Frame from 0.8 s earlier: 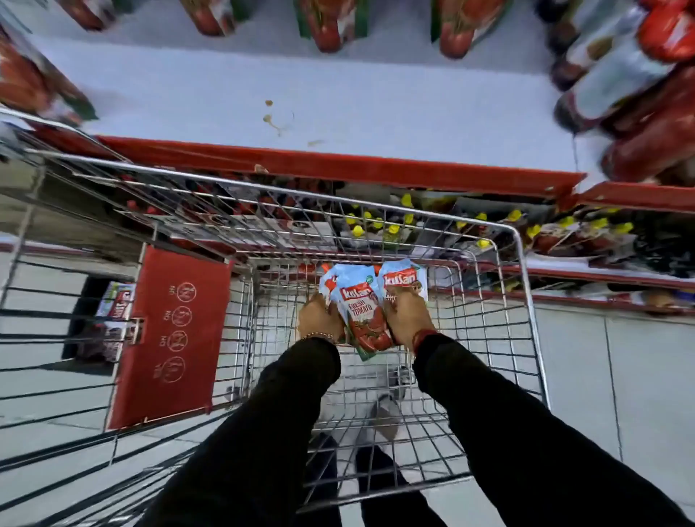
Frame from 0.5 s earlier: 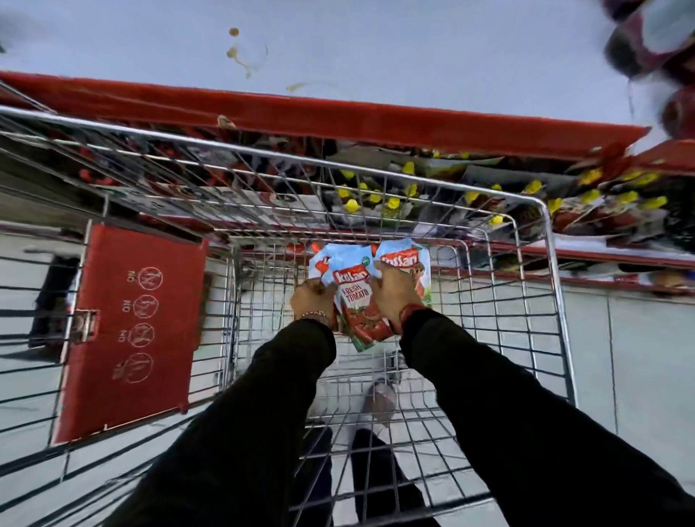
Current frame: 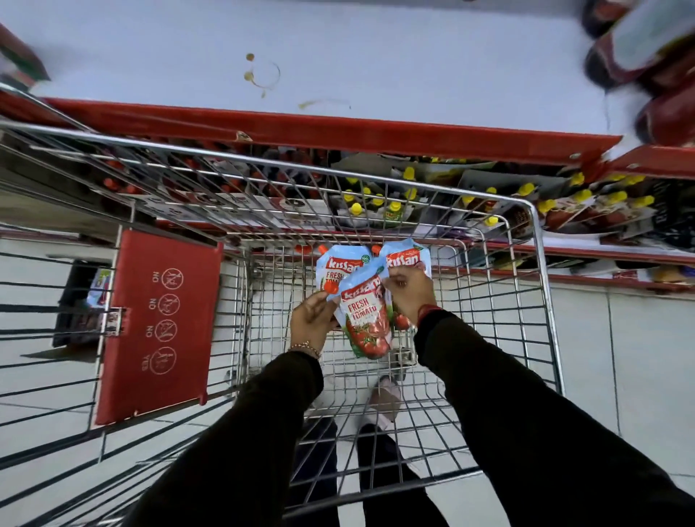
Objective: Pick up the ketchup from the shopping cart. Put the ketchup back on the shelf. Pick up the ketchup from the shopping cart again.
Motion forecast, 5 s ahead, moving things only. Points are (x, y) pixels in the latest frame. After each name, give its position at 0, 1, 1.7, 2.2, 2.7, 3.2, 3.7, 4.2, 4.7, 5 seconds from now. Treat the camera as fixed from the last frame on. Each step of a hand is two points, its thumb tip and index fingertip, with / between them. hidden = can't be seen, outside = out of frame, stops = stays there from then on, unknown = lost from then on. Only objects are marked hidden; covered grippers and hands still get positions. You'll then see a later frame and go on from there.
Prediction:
Kissan ketchup pouch: (364, 311) (172, 126) (129, 33) (116, 41) stops
Kissan ketchup pouch: (340, 272) (340, 272) (340, 272) (340, 272) (340, 272) (337, 288) (314, 285) (292, 151) (321, 23) (321, 44)
left hand: (337, 303)/(340, 302) outside outside (5, 67)/outside (288, 266)/(290, 259) (315, 287)/(313, 290) (275, 280)/(280, 288) (192, 143)/(195, 124) outside (231, 11)/outside
right hand: (386, 283)/(385, 279) outside/(148, 3) outside (171, 79)/(180, 57) (354, 271)/(351, 270) (351, 285)/(353, 292) unknown

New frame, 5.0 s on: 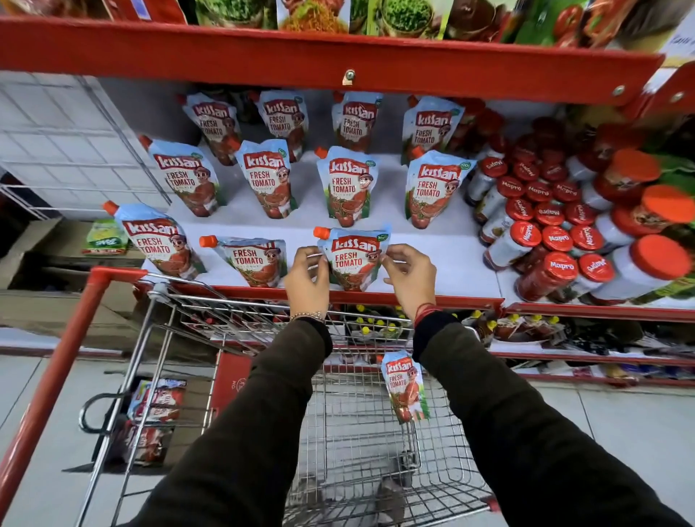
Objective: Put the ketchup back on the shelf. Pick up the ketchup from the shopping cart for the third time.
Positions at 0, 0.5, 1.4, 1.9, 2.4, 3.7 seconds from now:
Kissan ketchup pouch: (404, 387) (404, 387) (404, 384) (405, 384) (421, 369) (452, 268)
left hand: (322, 261)/(321, 253) (324, 275)/(318, 261) (385, 391)/(384, 387) (388, 388)/(388, 390) (396, 369)/(392, 367) (419, 264)/(413, 251)
right hand: (383, 257)/(382, 255) (395, 272)/(396, 258) (424, 382)/(425, 382) (427, 383)/(427, 384) (449, 368)/(446, 367) (481, 273)/(479, 263)

